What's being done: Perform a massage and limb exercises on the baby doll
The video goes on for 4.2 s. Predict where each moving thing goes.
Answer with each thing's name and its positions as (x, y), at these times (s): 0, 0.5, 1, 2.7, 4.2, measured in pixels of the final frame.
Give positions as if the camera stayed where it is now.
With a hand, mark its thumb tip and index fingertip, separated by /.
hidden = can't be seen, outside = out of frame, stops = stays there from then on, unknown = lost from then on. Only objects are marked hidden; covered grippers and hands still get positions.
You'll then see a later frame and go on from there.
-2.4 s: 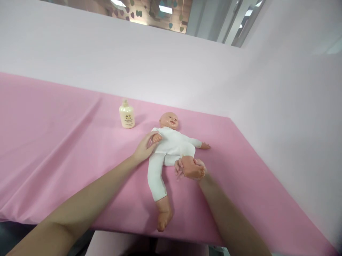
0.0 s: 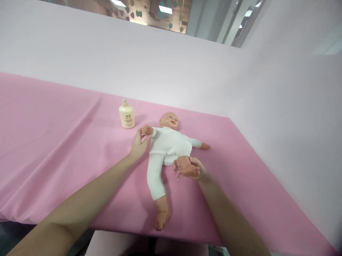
left hand: (150, 134)/(148, 127) (133, 131)/(130, 127) (149, 135)/(148, 127) (153, 138)/(154, 131) (136, 127)/(134, 124)
right hand: (190, 157)/(177, 165) (181, 164)/(182, 176) (194, 163)/(180, 170) (194, 158)/(182, 164) (189, 182)/(177, 182)

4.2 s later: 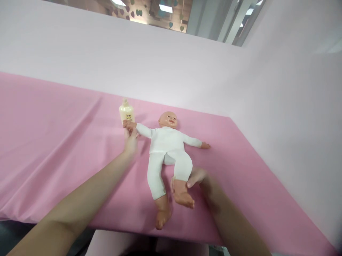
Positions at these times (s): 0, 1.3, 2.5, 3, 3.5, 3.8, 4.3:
baby doll in white outfit: (168, 151) (168, 151) (168, 150) (168, 154) (165, 154) (165, 156) (165, 158)
left hand: (136, 127)/(134, 123) (133, 131)/(132, 127) (154, 149)/(147, 141) (158, 195)/(151, 165) (136, 186)/(140, 181) (131, 208)/(142, 204) (139, 196)/(142, 204)
right hand: (190, 181)/(177, 182) (182, 197)/(173, 193) (200, 140)/(196, 138) (202, 139)/(203, 134) (199, 139)/(207, 132) stops

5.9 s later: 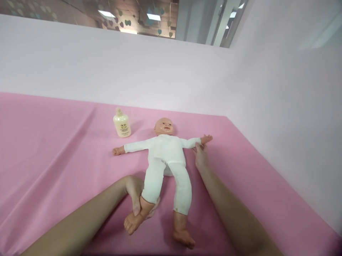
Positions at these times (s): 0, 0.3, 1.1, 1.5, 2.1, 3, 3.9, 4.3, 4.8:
left hand: (136, 214)/(146, 212) (140, 162)/(147, 179) (138, 182)/(149, 194) (134, 191)/(148, 199) (151, 149)/(155, 162) (139, 210)/(152, 202) (152, 153)/(156, 164) (150, 176)/(160, 184) (141, 220)/(155, 219)
right hand: (196, 141)/(200, 138) (187, 145)/(192, 137) (191, 142)/(195, 136) (195, 141)/(200, 136) (177, 153)/(172, 147) (199, 140)/(199, 139) (176, 152)/(173, 146) (181, 148)/(184, 139) (198, 140)/(198, 139)

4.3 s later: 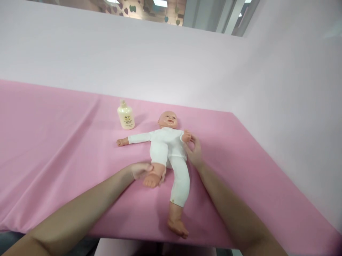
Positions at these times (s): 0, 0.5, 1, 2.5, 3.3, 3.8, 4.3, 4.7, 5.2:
left hand: (151, 169)/(161, 177) (141, 210)/(155, 210) (149, 147)/(155, 160) (136, 193)/(150, 196) (152, 147)/(156, 159) (131, 205)/(147, 198) (142, 151)/(147, 161) (150, 143)/(151, 153) (139, 166)/(148, 177)
right hand: (184, 142)/(188, 134) (202, 136)/(202, 134) (188, 141)/(193, 133) (201, 136)/(204, 133) (180, 146)/(180, 140) (202, 136)/(204, 133) (196, 137)/(201, 132) (182, 146)/(182, 138) (187, 141)/(192, 132)

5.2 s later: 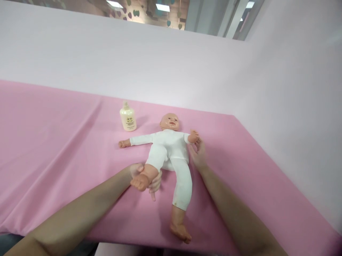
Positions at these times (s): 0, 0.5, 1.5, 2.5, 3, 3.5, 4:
left hand: (141, 168)/(150, 180) (143, 195)/(153, 189) (152, 147)/(154, 158) unknown
right hand: (189, 143)/(194, 135) (204, 139)/(204, 137) (183, 149)/(179, 141) (203, 139)/(209, 135) (183, 147)/(183, 138) (189, 142)/(192, 133) (204, 138)/(203, 138)

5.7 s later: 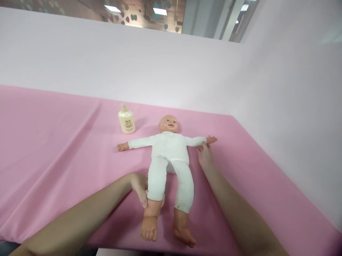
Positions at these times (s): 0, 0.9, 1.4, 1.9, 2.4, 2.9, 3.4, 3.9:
left hand: (144, 202)/(156, 199) (150, 148)/(155, 159) (147, 164)/(155, 177) (149, 172)/(156, 181) (154, 152)/(156, 164) (149, 170)/(157, 182) (140, 196)/(152, 204) (145, 150)/(152, 163)
right hand: (202, 140)/(203, 138) (185, 149)/(181, 142) (197, 141)/(202, 134) (201, 140)/(206, 136) (183, 150)/(179, 145) (192, 142)/(197, 135) (201, 140)/(205, 137) (188, 144)/(190, 136)

